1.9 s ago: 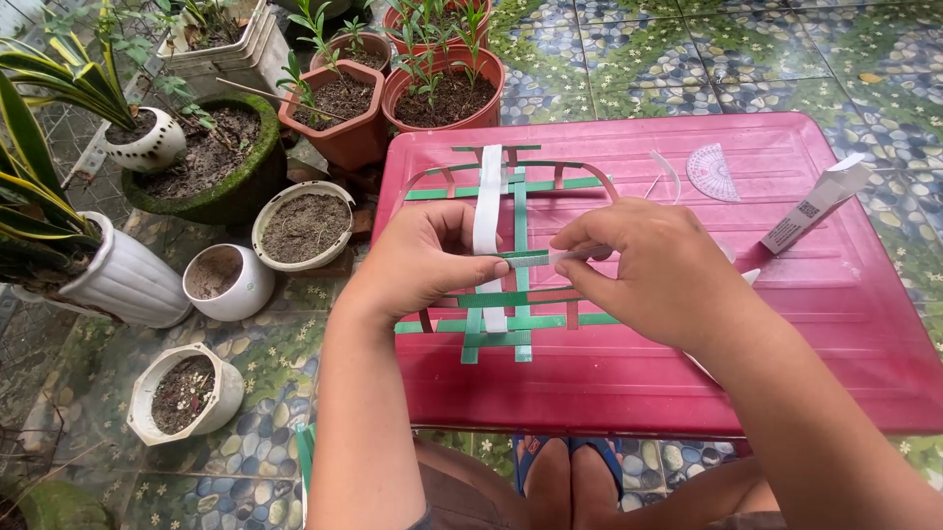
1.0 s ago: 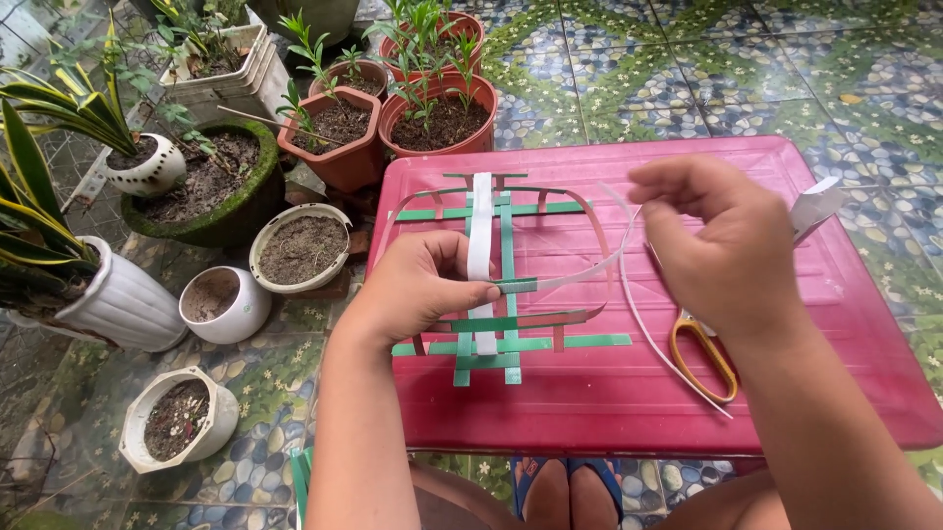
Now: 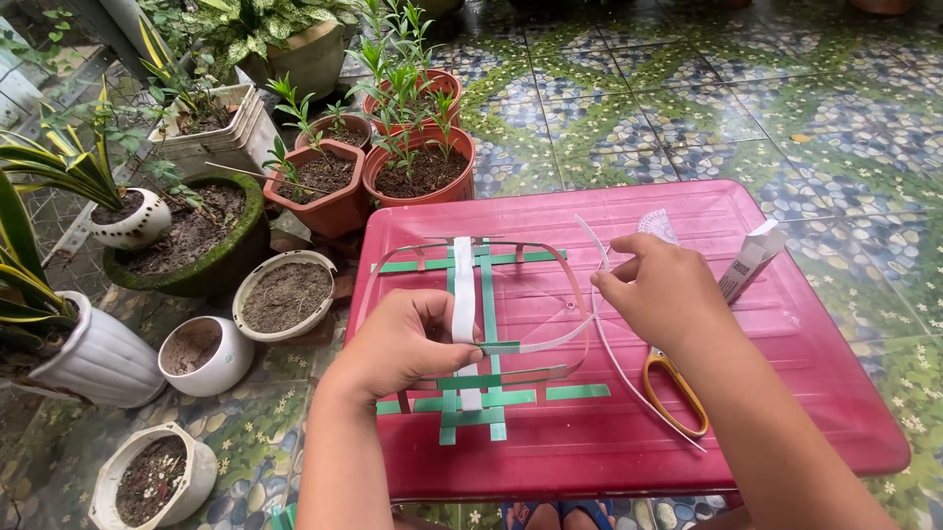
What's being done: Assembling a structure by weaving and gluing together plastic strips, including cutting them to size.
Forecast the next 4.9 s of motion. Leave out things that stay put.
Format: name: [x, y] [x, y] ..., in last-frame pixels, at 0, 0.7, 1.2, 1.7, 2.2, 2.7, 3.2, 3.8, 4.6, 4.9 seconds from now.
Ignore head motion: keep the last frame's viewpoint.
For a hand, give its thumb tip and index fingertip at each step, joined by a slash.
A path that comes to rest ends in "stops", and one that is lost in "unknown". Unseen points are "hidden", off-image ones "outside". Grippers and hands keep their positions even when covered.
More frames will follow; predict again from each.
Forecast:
woven frame of green, pink and white strips: [477, 336] [490, 350] [491, 352] [487, 343] [475, 327] stops
translucent white plastic strip: [595, 302] [599, 317] [578, 283] [590, 274] [562, 318] [535, 322] [553, 317] [601, 261] hidden hidden
left hand: [475, 363]/[466, 349] [482, 378]/[475, 363] [483, 383]/[478, 366] [483, 366]/[476, 352] [483, 345]/[478, 328] [483, 341]/[478, 322] stops
right hand: [602, 275]/[618, 248] [588, 284]/[588, 266] [582, 287]/[572, 277] [573, 275]/[574, 258] [537, 330]/[525, 323] [548, 310]/[529, 314] [536, 327]/[525, 324] [528, 325]/[530, 336] [526, 328]/[538, 337] [527, 326]/[531, 333]

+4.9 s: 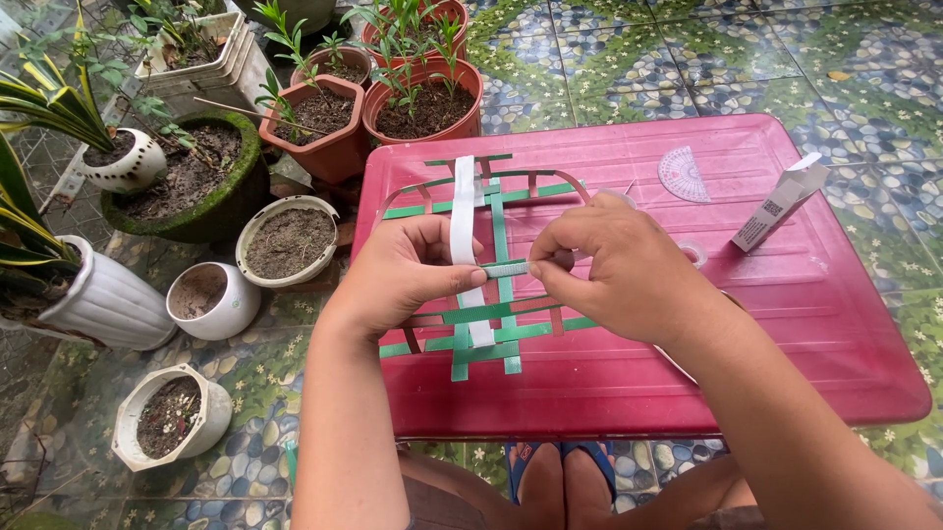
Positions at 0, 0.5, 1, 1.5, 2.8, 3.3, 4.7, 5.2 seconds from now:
left hand: [487, 283]/[478, 259] [488, 282]/[480, 259] [495, 286]/[484, 261] [491, 286]/[483, 263] [484, 283]/[479, 263] [480, 286]/[480, 264] [470, 298]/[480, 287] [469, 297]/[479, 288]

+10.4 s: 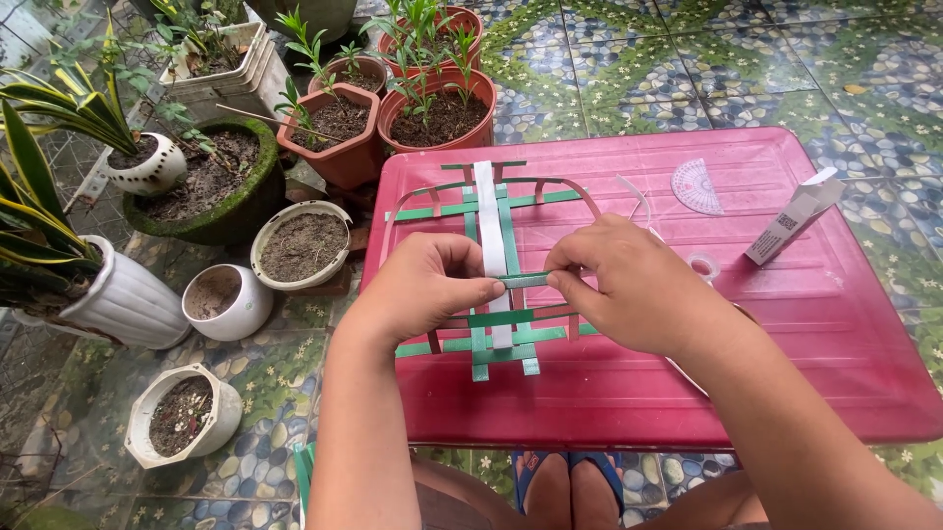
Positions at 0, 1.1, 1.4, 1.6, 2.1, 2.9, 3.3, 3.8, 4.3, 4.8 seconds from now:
woven frame of green, pink and white strips: [495, 268] [374, 141] [383, 107] [404, 125] [426, 185] [412, 169] [412, 162] [519, 174] [505, 180] [458, 155]
translucent white plastic strip: [645, 203] [444, 50] [523, 97] [529, 125] [561, 217] [655, 255] [526, 310] [592, 264] stops
left hand: [491, 299]/[493, 293] [468, 263]/[485, 313] [543, 300]/[527, 343] [464, 266]/[494, 244] [440, 189]/[465, 138] [443, 200]/[455, 178] [444, 238]/[471, 192] [562, 255]/[592, 181] [536, 249]/[554, 193] [481, 220]/[495, 176]
right hand: [558, 276]/[559, 288] [465, 67]/[469, 98] [490, 42]/[491, 56] [498, 63]/[496, 88] [510, 145]/[510, 154] [676, 278]/[665, 243] [548, 301]/[538, 305] [683, 268]/[688, 162] [827, 233]/[815, 187] [745, 321]/[727, 281]

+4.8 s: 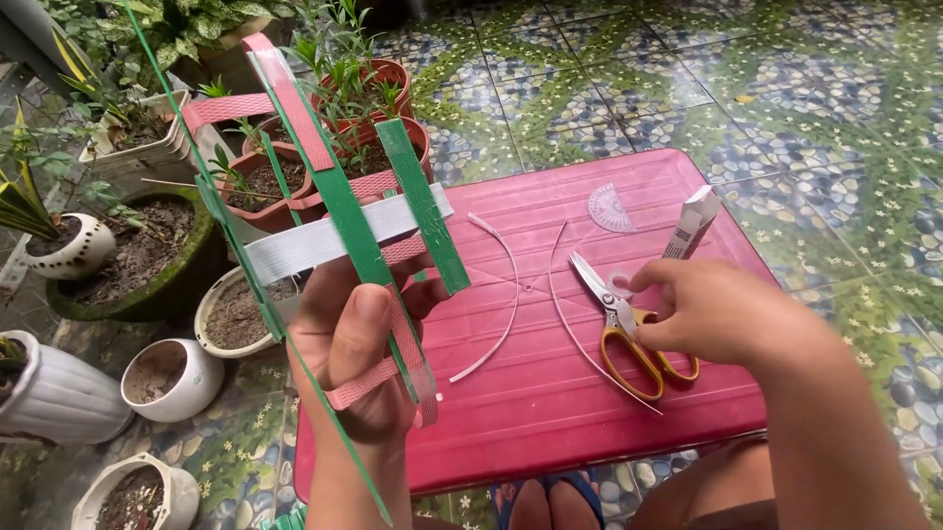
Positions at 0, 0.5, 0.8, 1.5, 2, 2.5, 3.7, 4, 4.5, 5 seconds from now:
woven frame of green, pink and white strips: [346, 236] [341, 238] [336, 237] [334, 238] [332, 238] [335, 238] [302, 249] [339, 258] [326, 252] [314, 249]
yellow-handled scissors: [623, 327] [623, 327] [623, 327] [623, 327] [623, 327] [622, 325] [666, 303] [647, 290] [639, 277] [615, 295]
small white glue bottle: [625, 315] [628, 252] [606, 228] [599, 227] [590, 239] stops
left hand: [372, 292]/[389, 246] [368, 296]/[391, 248] [367, 292]/[391, 252] [364, 292]/[389, 254] [360, 290]/[386, 249] [363, 289]/[382, 245] [326, 313]/[355, 264] [352, 336]/[356, 279] [338, 325]/[352, 282] [326, 306]/[353, 251]
right hand: [650, 332]/[635, 296] [621, 262]/[613, 267] [595, 238]/[609, 247] [591, 238]/[602, 242] [613, 286]/[630, 299] [635, 329]/[661, 343] [633, 345]/[627, 346] [641, 337]/[619, 346] [637, 337]/[596, 318] [625, 327]/[607, 353]

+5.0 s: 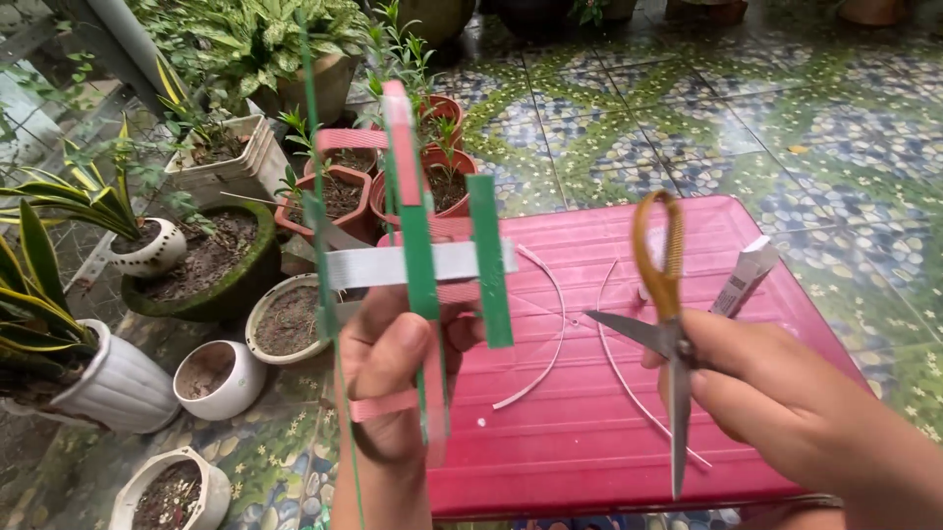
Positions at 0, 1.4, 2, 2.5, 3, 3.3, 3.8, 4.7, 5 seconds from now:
woven frame of green, pink and white strips: [413, 268] [481, 296] [484, 298] [472, 298] stops
yellow-handled scissors: [670, 336] [717, 376] [719, 365] [734, 361] [708, 380] [706, 396] [707, 402] [711, 387] [706, 413]
left hand: [419, 320]/[443, 272] [470, 363]/[500, 324] [473, 366]/[513, 329] [460, 368]/[506, 335] [464, 368]/[501, 324] [463, 362]/[515, 339] [462, 367]/[513, 340] [462, 373]/[493, 316] [464, 372]/[503, 315]
right hand: [686, 367]/[665, 391] [685, 421]/[663, 383] [696, 405]/[670, 336] [703, 390]/[684, 333] [691, 408]/[653, 350] [710, 423]/[668, 364] [703, 423]/[657, 361] [701, 407]/[660, 347] [697, 424]/[653, 377]

